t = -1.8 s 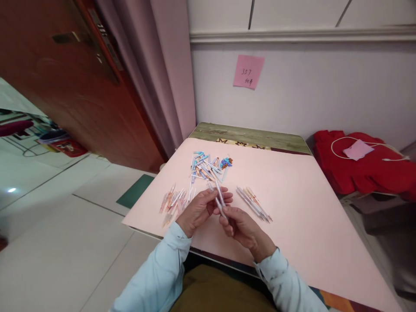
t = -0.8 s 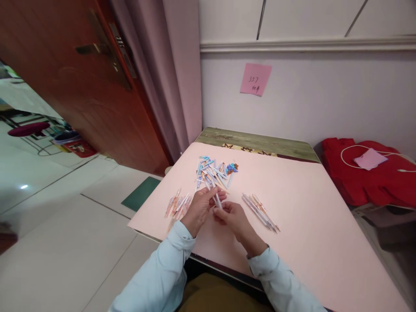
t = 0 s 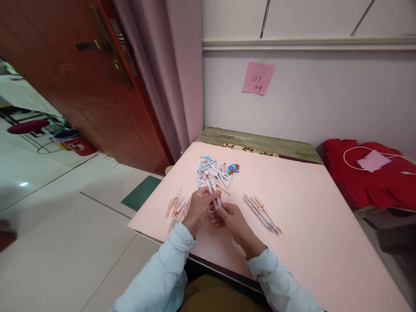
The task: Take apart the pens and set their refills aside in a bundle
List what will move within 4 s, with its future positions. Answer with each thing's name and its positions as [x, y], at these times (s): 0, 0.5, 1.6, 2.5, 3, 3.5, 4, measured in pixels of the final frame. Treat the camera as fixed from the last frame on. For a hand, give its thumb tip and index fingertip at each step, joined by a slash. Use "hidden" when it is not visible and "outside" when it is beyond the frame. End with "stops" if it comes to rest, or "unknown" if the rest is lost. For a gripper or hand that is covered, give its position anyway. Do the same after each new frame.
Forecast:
white and lilac pen: [214, 194] [214, 194] [221, 196] [189, 195] [173, 182] [180, 182] [186, 187]
left hand: [220, 190]/[217, 194] [221, 191]/[217, 192] [224, 188]/[222, 191] [188, 183]/[187, 182] [179, 178]/[181, 178] [179, 188]/[182, 187] [186, 185]/[185, 183]
right hand: [214, 204]/[211, 211] [215, 205]/[212, 211] [221, 206]/[220, 215] [213, 215]/[212, 225] [207, 212]/[211, 213] [214, 213]/[215, 216] [271, 210]/[274, 215]

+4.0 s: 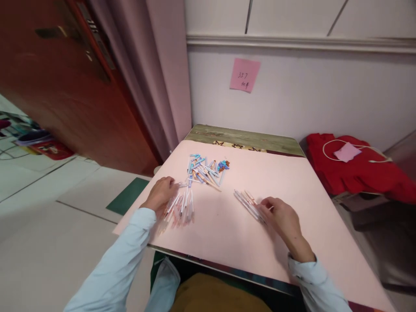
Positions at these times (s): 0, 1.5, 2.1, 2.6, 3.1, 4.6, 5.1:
white and lilac pen: [250, 205] [211, 210] [190, 199] [189, 202] [181, 203] hidden hidden
white and lilac pen: [247, 206] [247, 206] [247, 206] [247, 206] [247, 206] [240, 213] [222, 213]
left hand: [176, 186]/[175, 184] [214, 206]/[215, 207] [197, 202]/[192, 207] [193, 201]/[188, 208] [182, 194]/[178, 199] [193, 227]/[191, 231] [196, 199]/[196, 200]
right hand: [260, 204]/[263, 208] [215, 209]/[208, 224] [193, 211]/[196, 216] [194, 205]/[190, 221] [196, 208]/[193, 222] [246, 214]/[245, 216] [225, 211]/[222, 217]

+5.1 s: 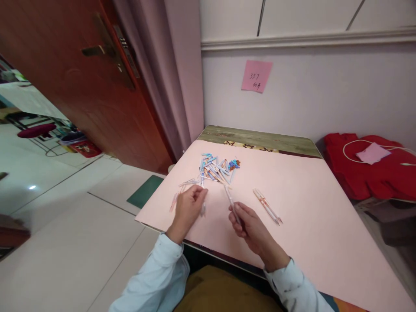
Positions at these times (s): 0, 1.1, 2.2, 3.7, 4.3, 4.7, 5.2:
white and lilac pen: [232, 205] [226, 199] [222, 194] [184, 187] [186, 197] hidden hidden
left hand: [208, 192]/[208, 194] [228, 193]/[226, 192] [224, 189]/[221, 189] [187, 177]/[185, 178] [181, 197]/[180, 200] [193, 193]/[190, 195] [186, 187]/[185, 191]
right hand: [235, 204]/[232, 211] [234, 199]/[223, 213] [230, 195]/[220, 208] [197, 194]/[199, 198] [264, 199]/[270, 201] [269, 211]/[272, 212] [276, 206]/[281, 213]

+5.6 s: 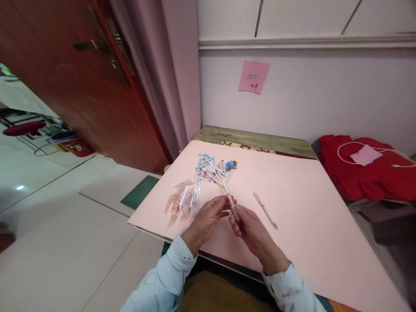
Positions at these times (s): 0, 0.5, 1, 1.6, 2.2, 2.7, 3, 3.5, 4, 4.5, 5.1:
white and orange pen: [231, 202] [218, 206] [217, 201] [214, 196] [198, 194] [166, 179] [183, 184] hidden hidden hidden hidden
white and orange pen: [265, 211] [265, 211] [265, 211] [265, 211] [265, 211] [265, 211] [265, 211] [250, 198] [256, 199] [218, 210] [208, 197]
left hand: [226, 199]/[234, 201] [217, 201]/[226, 202] [219, 193]/[223, 199] [216, 188]/[218, 195] [196, 182]/[198, 184] [172, 166]/[172, 170] [191, 171]/[187, 175] [184, 196]/[176, 204] [199, 193]/[195, 199] [218, 203]/[223, 199] [214, 197]/[210, 196]
right hand: [236, 204]/[234, 217] [225, 215]/[216, 222] [224, 198]/[215, 214] [222, 196]/[214, 208] [213, 209]/[218, 215] [210, 202]/[210, 209] [194, 195]/[194, 201] [250, 197]/[252, 198] [253, 204]/[254, 211] [221, 213]/[213, 224] [217, 208]/[215, 216]

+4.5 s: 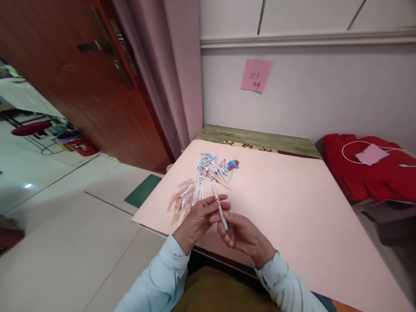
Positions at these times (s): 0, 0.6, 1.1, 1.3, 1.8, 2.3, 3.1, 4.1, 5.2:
white and orange pen: [220, 210] [210, 197] [211, 199] [211, 198] [201, 193] [182, 187] [194, 185] hidden hidden
left hand: [220, 203]/[225, 198] [216, 196]/[212, 195] [213, 193]/[211, 193] [213, 192]/[210, 190] [202, 185]/[198, 185] [186, 175]/[182, 174] [197, 178]/[193, 178] [177, 200]/[175, 197] [169, 199]/[162, 195]
right hand: [223, 212]/[215, 223] [219, 208]/[217, 215] [213, 210]/[220, 213] [222, 198]/[213, 218] [216, 209]/[213, 218] [204, 194]/[206, 202] [197, 201]/[198, 207] [225, 200]/[227, 208] [273, 196]/[274, 204]

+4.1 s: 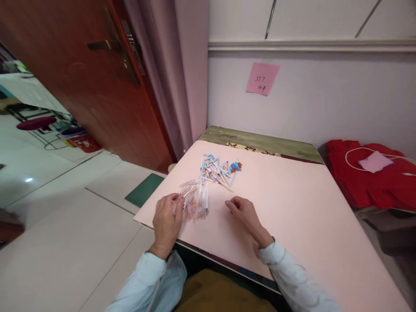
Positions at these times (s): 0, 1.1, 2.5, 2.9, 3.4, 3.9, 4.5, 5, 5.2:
left hand: [181, 200]/[179, 197] [172, 198]/[165, 195] unknown
right hand: [228, 202]/[230, 210] [277, 200]/[277, 207] [279, 201]/[279, 209] [277, 202]/[277, 209] [274, 202]/[274, 208] [271, 197]/[271, 205] [271, 194]/[271, 203] stops

